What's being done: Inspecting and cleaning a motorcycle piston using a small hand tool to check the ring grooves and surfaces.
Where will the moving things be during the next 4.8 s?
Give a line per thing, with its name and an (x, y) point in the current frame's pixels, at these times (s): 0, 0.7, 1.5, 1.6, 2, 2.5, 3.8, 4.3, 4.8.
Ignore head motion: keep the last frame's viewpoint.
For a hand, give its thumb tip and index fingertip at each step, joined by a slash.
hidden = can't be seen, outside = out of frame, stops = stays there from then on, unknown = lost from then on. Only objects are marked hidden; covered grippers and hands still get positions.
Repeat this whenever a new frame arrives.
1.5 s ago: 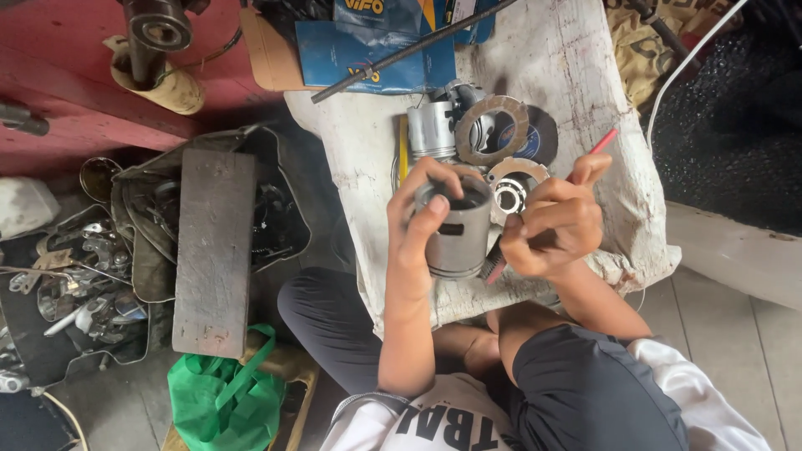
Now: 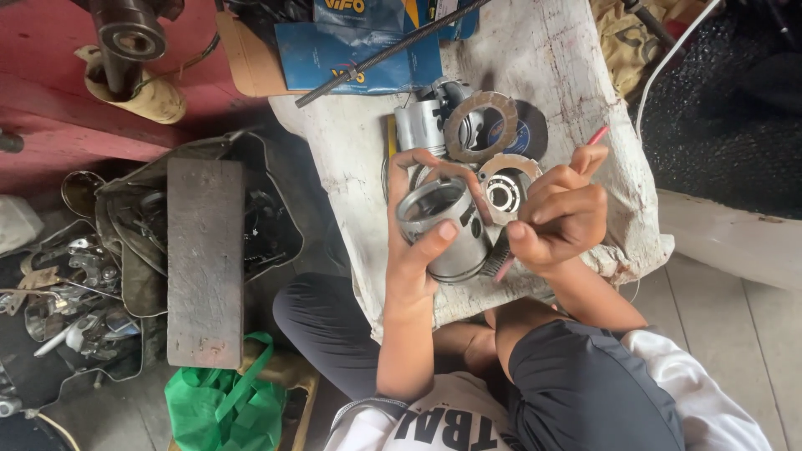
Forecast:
silver metal piston: (447, 231) (468, 214) (455, 211) (460, 211) (492, 217) (449, 203) (472, 216) (470, 215) (478, 215)
red toothbrush with dark bristles: (549, 205) (550, 189) (538, 197) (541, 196) (559, 197) (536, 204) (553, 192) (549, 202) (553, 191)
left hand: (455, 226)/(433, 159) (495, 211)/(457, 164) (432, 181)/(445, 152) (438, 188)/(433, 158) (459, 179)/(489, 172) (436, 189)/(453, 165) (485, 201)/(471, 183) (485, 195)/(466, 181) (498, 201)/(477, 186)
right hand: (510, 217)/(536, 218) (518, 172)/(550, 185) (493, 206)/(519, 205) (500, 202)/(524, 206) (568, 145)/(583, 157) (478, 227)/(507, 216) (520, 183)/(544, 193) (502, 202)/(531, 219) (536, 169)/(559, 178)

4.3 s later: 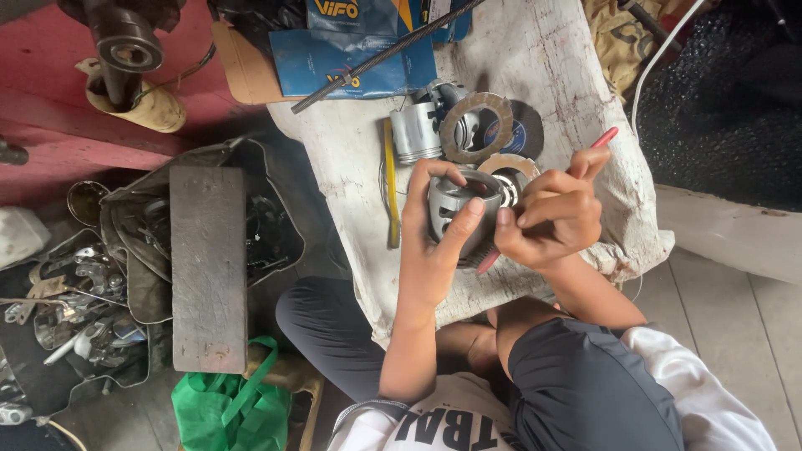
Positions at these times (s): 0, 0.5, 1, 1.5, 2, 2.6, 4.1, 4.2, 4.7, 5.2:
silver metal piston: (464, 218) (472, 218) (464, 217) (473, 231) (464, 230) (460, 227) (433, 165) (440, 170) (419, 165) (433, 168)
red toothbrush with dark bristles: (544, 203) (548, 191) (546, 189) (538, 201) (519, 217) (510, 210) (483, 180) (492, 149) (462, 190) (484, 199)
left hand: (478, 198)/(460, 184) (490, 203)/(470, 189) (475, 206)/(458, 188) (475, 217)/(476, 197) (449, 207)/(466, 190) (445, 202)/(462, 189) (478, 199)/(387, 113) (487, 211)/(393, 118) (467, 200)/(369, 123) (474, 213)/(388, 122)
right hand: (497, 203)/(526, 220) (530, 169)/(553, 178) (520, 170)/(545, 184) (520, 162)/(545, 158) (515, 182)/(509, 181) (498, 247)/(484, 211) (480, 182)/(483, 179) (497, 158)/(495, 147) (469, 197)/(470, 190) (492, 209)/(489, 199)

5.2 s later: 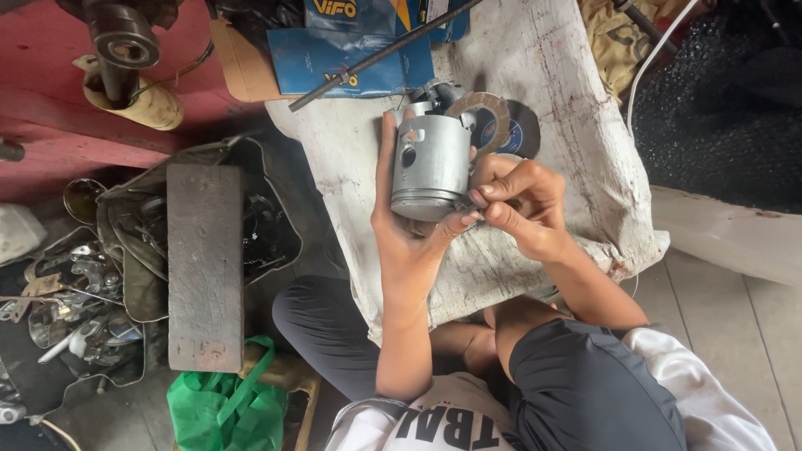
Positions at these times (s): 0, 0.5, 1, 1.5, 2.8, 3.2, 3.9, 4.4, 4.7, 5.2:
silver metal piston: (431, 167) (432, 167) (425, 167) (434, 168) (372, 167) (387, 165) (417, 163) (410, 167) stops
red toothbrush with dark bristles: (482, 198) (483, 202) (469, 189) (482, 137) (442, 180) (446, 183) (458, 182) (453, 185) stops
left hand: (472, 212)/(387, 120) (468, 217)/(390, 120) (470, 213)/(380, 120) (480, 207)/(403, 121) (408, 193)/(322, 139) (431, 195)/(342, 133) (466, 191)/(378, 126) (463, 198)/(371, 128) (458, 198)/(362, 130) (456, 201)/(362, 131)
right hand: (490, 208)/(488, 198) (493, 212)/(490, 200) (475, 196)/(474, 185) (486, 148)/(483, 136) (443, 195)/(435, 183) (453, 195)/(450, 184) (466, 188)/(464, 182) (463, 188)/(457, 182) (459, 192)/(452, 185) (458, 194)/(452, 186)

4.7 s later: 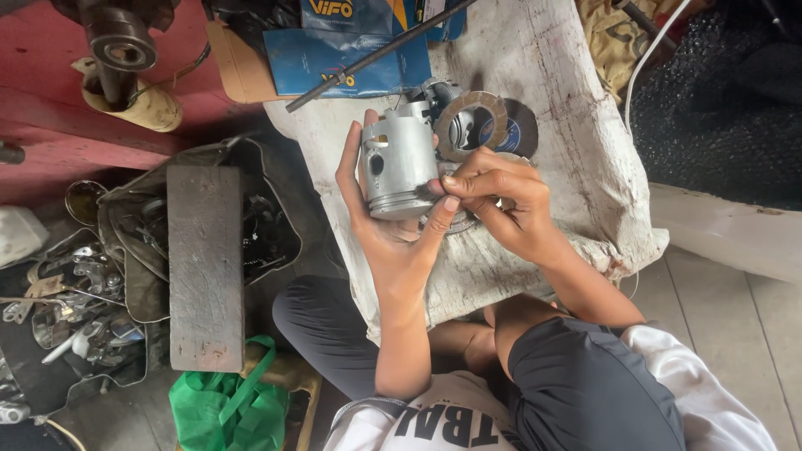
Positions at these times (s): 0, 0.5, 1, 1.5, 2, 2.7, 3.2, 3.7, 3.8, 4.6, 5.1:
silver metal piston: (400, 167) (400, 168) (406, 172) (417, 175) (435, 175) (429, 180) (414, 172) (414, 173) (418, 174) stops
red toothbrush with dark bristles: (444, 187) (445, 188) (449, 184) (469, 144) (485, 127) (477, 146) (456, 195) (458, 202) (461, 204) (469, 219) (471, 219)
left hand: (452, 196)/(357, 129) (451, 200)/(356, 131) (448, 202)/(369, 129) (461, 206)/(386, 127) (490, 218)/(405, 126) (482, 224)/(393, 133) (467, 208)/(371, 128) (464, 212)/(377, 124) (467, 214)/(386, 125) (471, 232)/(389, 122) (477, 232)/(388, 123)
right hand: (455, 191)/(447, 183) (454, 193)/(448, 185) (459, 187)/(453, 179) (481, 157)/(474, 144) (501, 145)/(492, 126) (489, 163)/(480, 148) (463, 197)/(459, 189) (464, 203)/(459, 200) (468, 206)/(463, 201) (481, 219)/(470, 215) (482, 219)/(472, 215)

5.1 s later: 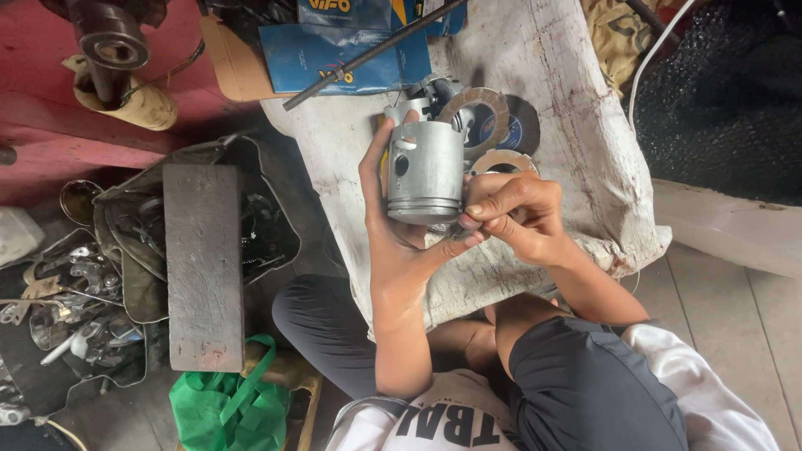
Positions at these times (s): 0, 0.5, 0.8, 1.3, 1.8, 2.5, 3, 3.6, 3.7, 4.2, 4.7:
silver metal piston: (425, 172) (418, 169) (414, 168) (424, 171) (435, 188) (434, 188) (428, 179) stops
red toothbrush with dark bristles: (474, 220) (459, 193) (454, 183) (465, 154) (485, 131) (486, 143) (472, 187) (467, 183) stops
left hand: (481, 235)/(389, 122) (467, 206)/(382, 128) (465, 196)/(373, 127) (472, 203)/(389, 131) (477, 221)/(410, 136) (477, 220)/(403, 134) (480, 216)/(392, 128) (479, 213)/(386, 128) stops
right hand: (485, 220)/(475, 216) (465, 195)/(464, 186) (461, 190)/(460, 179) (477, 162)/(472, 148) (500, 146)/(490, 129) (499, 158)/(493, 142) (465, 197)/(480, 184) (463, 197)/(474, 180) stops

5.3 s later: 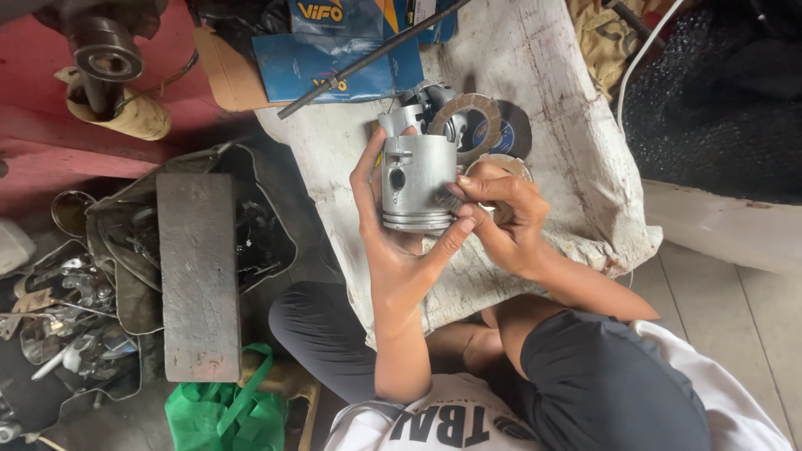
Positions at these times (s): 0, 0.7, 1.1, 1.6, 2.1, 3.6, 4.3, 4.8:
silver metal piston: (419, 183) (430, 190) (441, 195) (462, 353) outside (426, 427) (408, 416) (410, 414)
red toothbrush with dark bristles: (460, 192) (474, 210) (483, 208) (510, 359) outside (527, 432) (494, 388) (489, 379)
left hand: (471, 218)/(381, 136) (480, 231)/(397, 137) (485, 240)/(408, 146) (499, 405)/(427, 300) outside outside/(359, 355) outside/(353, 354) outside/(355, 355)
right hand: (464, 208)/(463, 187) (483, 210)/(479, 204) (493, 208)/(487, 205) (531, 350)/(496, 365) outside (517, 449)/outside (492, 369)/(506, 386) (506, 351)/(509, 382)

